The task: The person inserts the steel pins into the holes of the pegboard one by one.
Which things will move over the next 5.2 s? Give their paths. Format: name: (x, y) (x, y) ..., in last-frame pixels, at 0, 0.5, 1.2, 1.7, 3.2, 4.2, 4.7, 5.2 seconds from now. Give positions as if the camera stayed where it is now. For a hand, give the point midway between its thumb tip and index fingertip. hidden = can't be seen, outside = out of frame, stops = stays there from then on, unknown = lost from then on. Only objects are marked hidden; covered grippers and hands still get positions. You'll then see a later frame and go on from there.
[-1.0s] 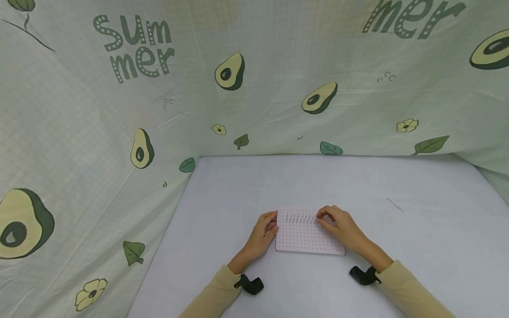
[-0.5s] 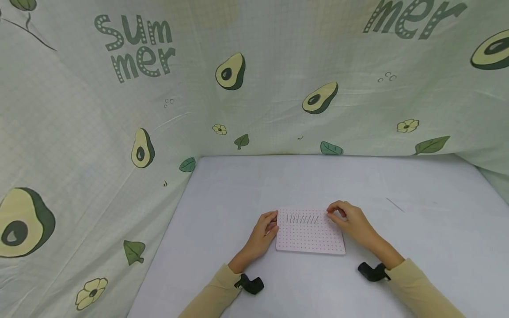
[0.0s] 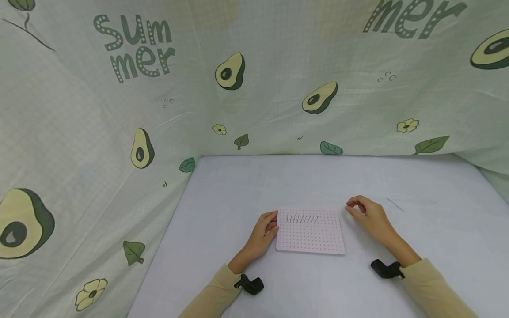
thin steel pin: (395, 205) hidden hidden (393, 202) (392, 203) (390, 197) (370, 202) (353, 206)
right hand: (351, 209) (375, 202) (396, 198) (403, 201) (404, 208) (398, 200) (379, 199) (360, 206)

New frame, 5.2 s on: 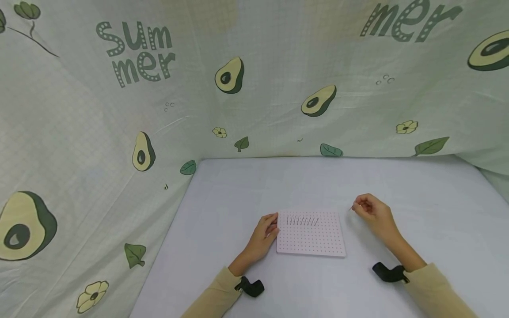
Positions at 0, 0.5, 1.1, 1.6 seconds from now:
thin steel pin: (352, 208) (334, 217) (322, 221) (321, 222)
right hand: (360, 208) (340, 218) (327, 224) (326, 225)

